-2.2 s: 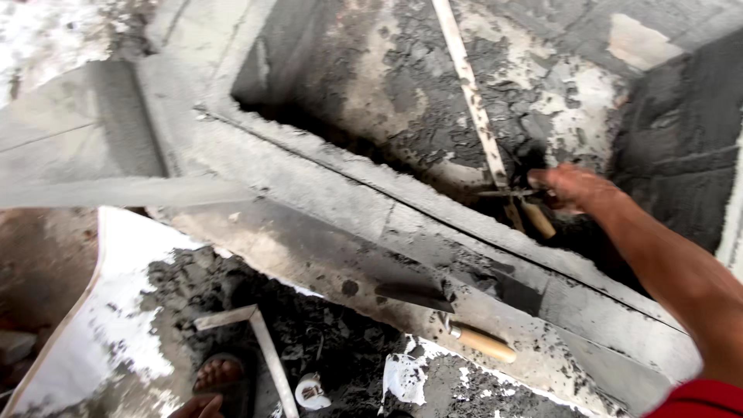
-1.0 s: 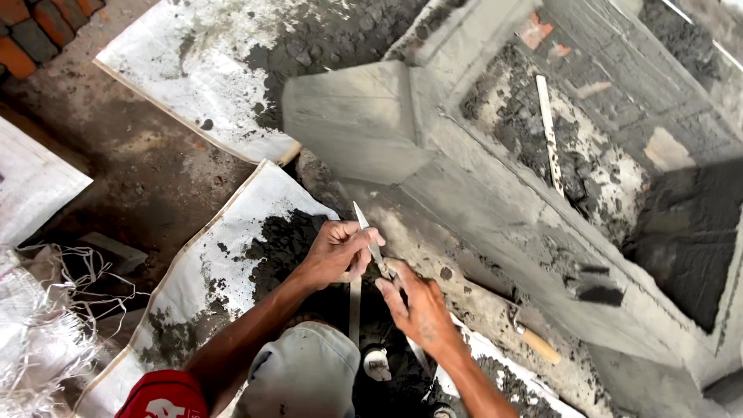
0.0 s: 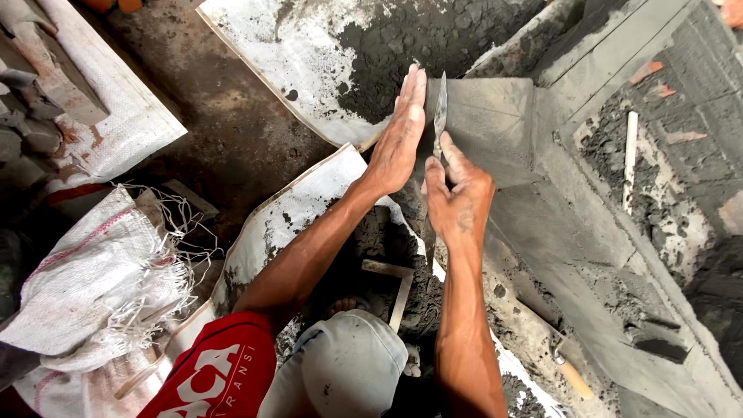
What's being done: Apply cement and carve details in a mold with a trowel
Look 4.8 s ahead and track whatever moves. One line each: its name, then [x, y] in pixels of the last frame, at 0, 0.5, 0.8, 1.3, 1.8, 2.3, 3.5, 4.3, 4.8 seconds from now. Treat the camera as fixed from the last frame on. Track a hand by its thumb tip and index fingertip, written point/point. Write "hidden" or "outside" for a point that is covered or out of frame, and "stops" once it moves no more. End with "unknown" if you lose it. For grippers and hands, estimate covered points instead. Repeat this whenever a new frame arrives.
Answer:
double-ended metal carving trowel: [437, 163] [421, 159] [450, 172] [424, 155] [434, 167] [415, 171] [405, 166] [430, 168] [403, 160]
left hand: [416, 112]/[421, 73] [408, 110]/[420, 75] [387, 124]/[388, 80] [415, 112]/[423, 73] [401, 112]/[410, 74] [377, 114]/[400, 76] [392, 115]/[415, 85] [402, 115]/[419, 84] [389, 109]/[410, 83]
right hand: [432, 161]/[445, 132] [420, 159]/[426, 125] [443, 176]/[454, 145] [425, 156]/[431, 126] [430, 165]/[439, 134] [412, 174]/[412, 135] [408, 170]/[413, 141] [422, 171]/[431, 140] [406, 174]/[414, 139]

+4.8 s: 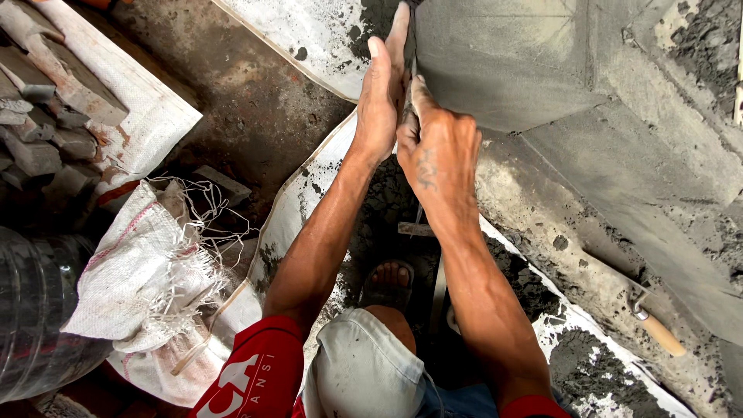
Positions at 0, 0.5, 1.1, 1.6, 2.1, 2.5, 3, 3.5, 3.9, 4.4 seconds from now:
double-ended metal carving trowel: [412, 107] [409, 120] [415, 119] [447, 207] [497, 108] [590, 187] [588, 150] [601, 149] [597, 135] [589, 258]
left hand: [375, 45]/[406, 4] [356, 51]/[395, 23] [357, 50]/[402, 26] [432, 150]/[456, 155] [494, 98]/[500, 111] [471, 90]/[491, 103] [597, 115]/[591, 131] [631, 116]/[614, 133] [625, 113]/[608, 144] [552, 175]/[547, 184]
right hand: [419, 124]/[421, 79] [413, 141]/[410, 94] [419, 134]/[411, 85] [447, 220]/[442, 178] [500, 112]/[514, 68] [558, 199]/[562, 166] [602, 148]/[593, 131] [612, 150]/[604, 124] [579, 145]/[596, 113] [566, 266]/[586, 236]

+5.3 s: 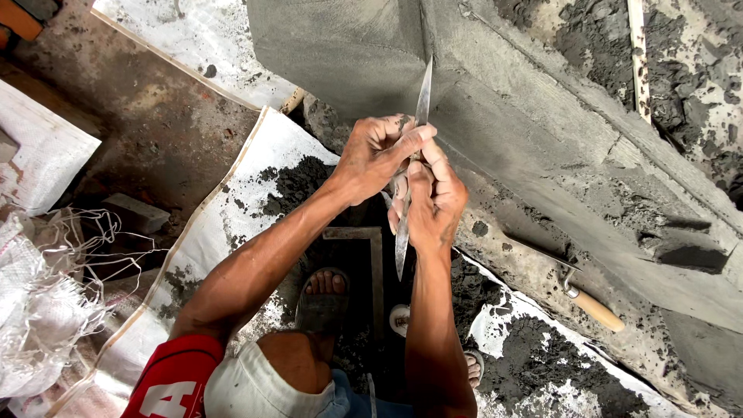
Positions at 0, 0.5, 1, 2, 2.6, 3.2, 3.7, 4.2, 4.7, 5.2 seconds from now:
double-ended metal carving trowel: [412, 163] [410, 160] [414, 169] [426, 140] [436, 197] [412, 159] [402, 148] [399, 144] [407, 133] [426, 132]
left hand: [427, 127]/[411, 161] [422, 119]/[408, 155] [422, 136]/[416, 165] [429, 101]/[415, 136] [402, 108]/[430, 122] [428, 126]/[428, 136] [411, 112]/[420, 120] [401, 112]/[419, 115] [405, 101]/[429, 105] [420, 100]/[445, 105]
right hand: [417, 168]/[422, 131] [412, 161]/[418, 127] [417, 175]/[421, 143] [425, 146]/[429, 105] [434, 213]/[437, 175] [415, 168]/[417, 134] [403, 154]/[415, 123] [394, 152]/[408, 119] [400, 140]/[411, 109] [422, 137]/[424, 107]

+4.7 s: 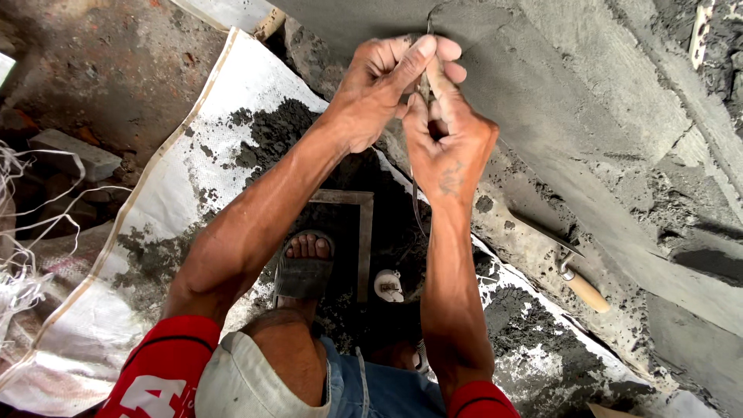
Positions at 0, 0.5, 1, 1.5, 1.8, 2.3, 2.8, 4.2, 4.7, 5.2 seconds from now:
double-ended metal carving trowel: [424, 93] [448, 93] [458, 98] [461, 109] [438, 237] [502, 142] [479, 122] outside outside outside
left hand: [430, 49]/[458, 56] [449, 49]/[479, 58] [470, 54]/[490, 74] [482, 67]/[493, 90] [473, 132]/[467, 153] [538, 119]/[530, 130] [521, 91]/[517, 98] [422, 144]/[443, 152] [385, 184]/[397, 180] [374, 177]/[384, 185]
right hand: [412, 99]/[434, 59] [440, 97]/[450, 58] [455, 101]/[466, 67] [466, 123]/[473, 95] [433, 236]/[451, 200] [522, 142]/[561, 114] [484, 119]/[522, 91] outside outside outside

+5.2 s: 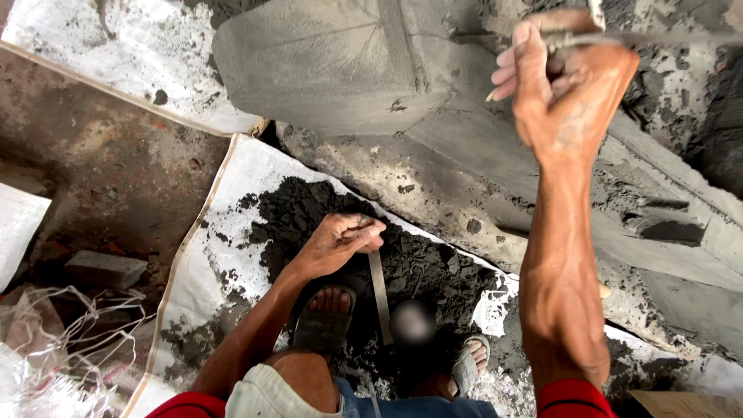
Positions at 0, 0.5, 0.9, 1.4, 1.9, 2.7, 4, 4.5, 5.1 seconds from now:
double-ended metal carving trowel: [563, 39] [601, 74] [593, 62] [600, 63] [612, 78] [547, 56] [560, 50] [506, 209] [452, 252]
left hand: [379, 231]/[387, 234] [371, 240]/[381, 237] [378, 243]/[388, 244] [391, 143]/[428, 152] [411, 141]/[455, 165] [401, 124]/[444, 131] [418, 296]/[414, 269] [403, 247]/[401, 245] [438, 168]/[455, 177]
right hand: [523, 21]/[506, 53] [566, 55]/[552, 62] [567, 55]/[534, 80] [596, 60]/[563, 66] [594, 59]/[574, 62] [541, 49]/[520, 98] [545, 35]/[514, 62] [497, 207]/[486, 227] [442, 257]/[446, 239]

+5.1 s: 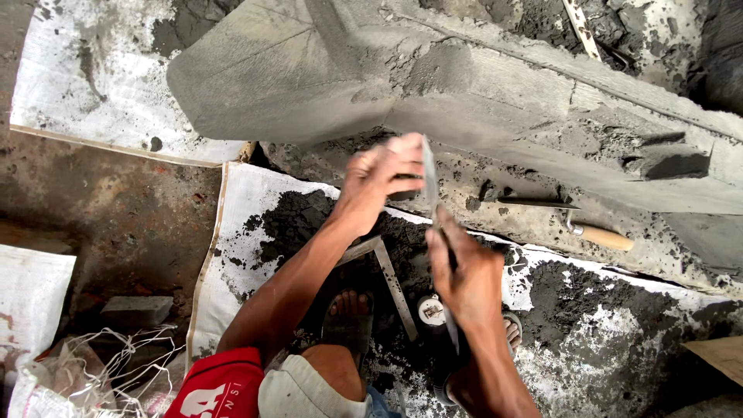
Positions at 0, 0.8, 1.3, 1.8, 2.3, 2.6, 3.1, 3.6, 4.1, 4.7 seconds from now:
double-ended metal carving trowel: [439, 226] [426, 141] [437, 142] [428, 143] [450, 149] [455, 148] [462, 183] [524, 203] [528, 181] [567, 242]
left hand: [406, 147]/[428, 152] [434, 117]/[442, 111] [435, 118]/[453, 113] [428, 126]/[445, 120] [452, 124]/[466, 116] [460, 131]/[471, 125] [479, 146]/[474, 142] [531, 176]/[526, 176] [542, 161]/[534, 163] [535, 175]/[534, 176]
right hand: [429, 233]/[432, 214] [426, 141]/[434, 117] [434, 138]/[437, 112] [427, 144]/[430, 113] [449, 141]/[454, 117] [460, 145]/[460, 122] [474, 181]/[464, 166] [529, 214]/[530, 189] [531, 183]/[538, 157] [560, 242]/[560, 229]

